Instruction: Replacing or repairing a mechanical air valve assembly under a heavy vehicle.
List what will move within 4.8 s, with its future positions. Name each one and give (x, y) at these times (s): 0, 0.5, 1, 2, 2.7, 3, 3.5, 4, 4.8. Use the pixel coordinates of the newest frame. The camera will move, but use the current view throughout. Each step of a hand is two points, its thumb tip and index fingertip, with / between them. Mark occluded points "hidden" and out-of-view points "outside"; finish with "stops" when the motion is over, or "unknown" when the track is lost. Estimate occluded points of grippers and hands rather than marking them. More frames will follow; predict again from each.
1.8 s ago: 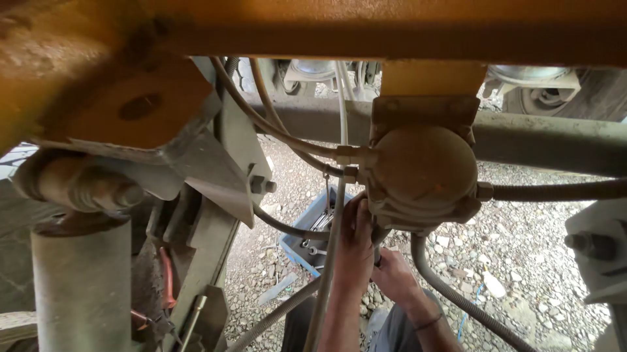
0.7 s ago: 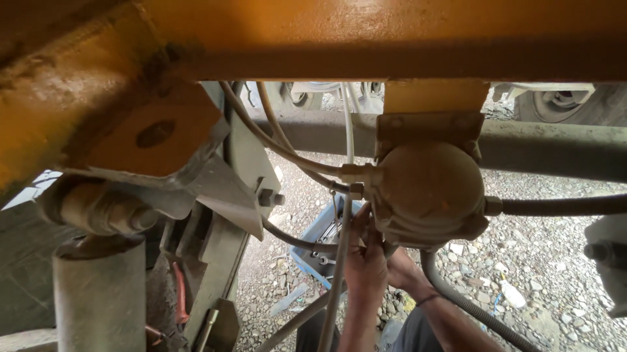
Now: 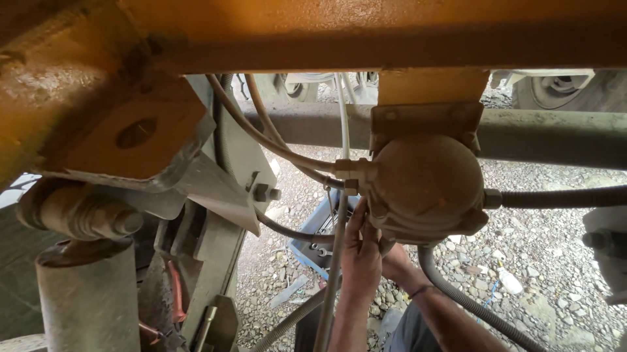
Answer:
left hand: (373, 220)/(369, 198) (371, 217)/(376, 195) (366, 210)/(377, 188) (366, 203)/(379, 187) (363, 203)/(378, 196) (366, 203)/(386, 201) (362, 201)/(379, 196) (360, 195)/(375, 198) (364, 196)/(380, 188)
right hand: (360, 249)/(360, 229) (362, 253)/(369, 235) (357, 253)/(354, 244) (360, 267)/(360, 268) (373, 254)/(369, 255) (367, 248)/(355, 246) (359, 248)/(351, 242) (378, 250)/(370, 246) (367, 254)/(368, 251)

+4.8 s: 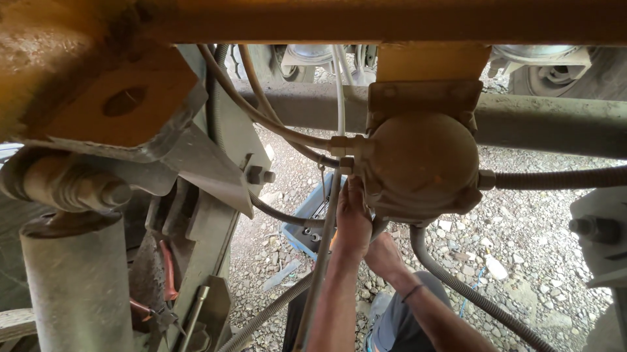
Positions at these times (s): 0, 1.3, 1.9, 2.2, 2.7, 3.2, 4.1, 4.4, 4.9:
L-shaped metal socket wrench: hidden hidden (362, 250) (369, 240) (359, 248) (357, 245) (353, 240) (357, 231) (362, 216)
left hand: (359, 182)/(374, 174) (353, 178)/(372, 181) (354, 177)/(370, 180) (358, 180)/(361, 179) (358, 176)/(368, 186) (357, 179)/(369, 183) (341, 163)/(367, 175) (333, 167)/(357, 159) (329, 157)/(356, 188)
right hand: (360, 242)/(361, 239) (357, 244)/(347, 239) (364, 235)/(366, 227) (356, 244)/(355, 240) (347, 259)/(350, 253) (353, 237)/(357, 234) (342, 248)/(339, 243) (357, 230)/(360, 226) (354, 237)/(357, 240)

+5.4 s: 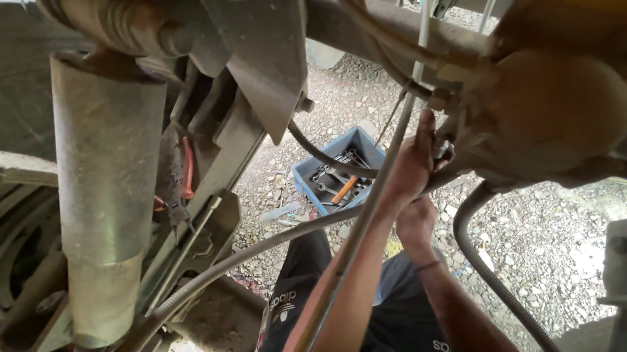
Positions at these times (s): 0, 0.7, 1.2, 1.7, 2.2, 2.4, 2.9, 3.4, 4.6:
L-shaped metal socket wrench: (431, 181) (428, 176) (412, 195) (409, 235) (408, 235) (406, 234) (407, 235) (409, 236) (425, 235)
left hand: (427, 115)/(444, 161) (423, 104)/(438, 158) (410, 129)/(429, 130) (438, 122)/(454, 141) (444, 106)/(440, 144) (444, 115)/(451, 138) (442, 117)/(459, 126) (445, 111)/(455, 136) (377, 240)/(372, 244)
right hand: (398, 196)/(404, 197) (396, 211)/(395, 212) (393, 207)/(397, 209) (380, 243)/(385, 236) (377, 245)/(382, 237) (381, 242)/(384, 232) (382, 240)/(382, 233) (383, 240)/(384, 233) (396, 233)/(393, 235)

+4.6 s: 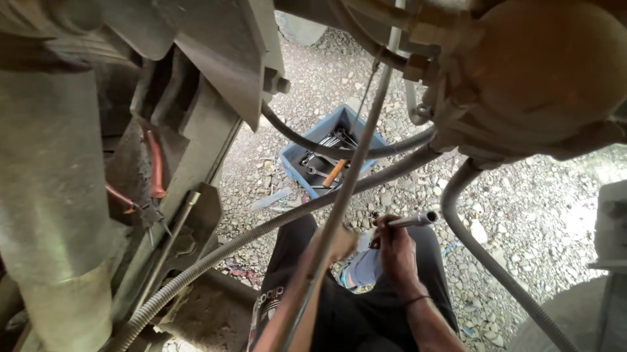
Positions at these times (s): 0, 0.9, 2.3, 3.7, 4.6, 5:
L-shaped metal socket wrench: (409, 221) (422, 204) (465, 193) hidden hidden (449, 194)
left hand: (363, 229)/(359, 235) (446, 203)/(445, 189) (507, 202)/(489, 197) (495, 186)/(481, 195) (510, 193)/(488, 196) (494, 190)/(482, 195)
right hand: (380, 221)/(378, 223) (406, 225)/(412, 206) (445, 218)/(439, 210) (462, 220)/(432, 214) (439, 215)/(458, 192) (435, 230)/(439, 224)

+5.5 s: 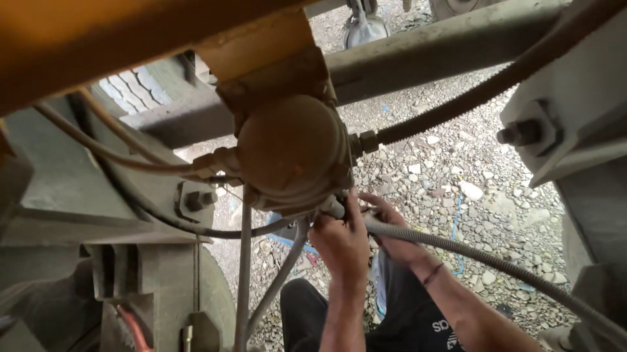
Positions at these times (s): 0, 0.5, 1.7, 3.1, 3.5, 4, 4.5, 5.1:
right hand: (361, 222)/(358, 199) (370, 222)/(352, 218) (396, 203)/(365, 206) (397, 202)/(375, 210) (363, 210)/(358, 197) (350, 224)/(347, 225) (365, 219)/(361, 204) (372, 233)/(353, 234)

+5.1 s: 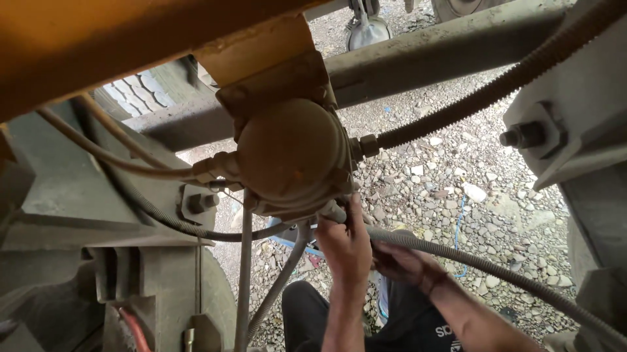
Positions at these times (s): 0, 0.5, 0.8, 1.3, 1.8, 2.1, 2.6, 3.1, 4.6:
L-shaped metal socket wrench: hidden hidden hidden (357, 208) (356, 206) (362, 216) (347, 234) (359, 203) (341, 200)
left hand: (354, 198)/(357, 208) (357, 200)/(355, 194) (357, 205)/(356, 197) (322, 218)/(332, 194) (339, 206)/(346, 210) (329, 195)/(347, 192) (339, 220)/(337, 208) (333, 196)/(338, 191) (294, 201)/(283, 185)
right hand: (375, 236)/(355, 237) (369, 221)/(371, 211) (363, 233)/(370, 231) (365, 230)/(375, 231) (365, 230)/(376, 231) (366, 237)/(378, 235) (359, 259)/(369, 260) (381, 216)/(372, 215) (351, 205)/(341, 214)

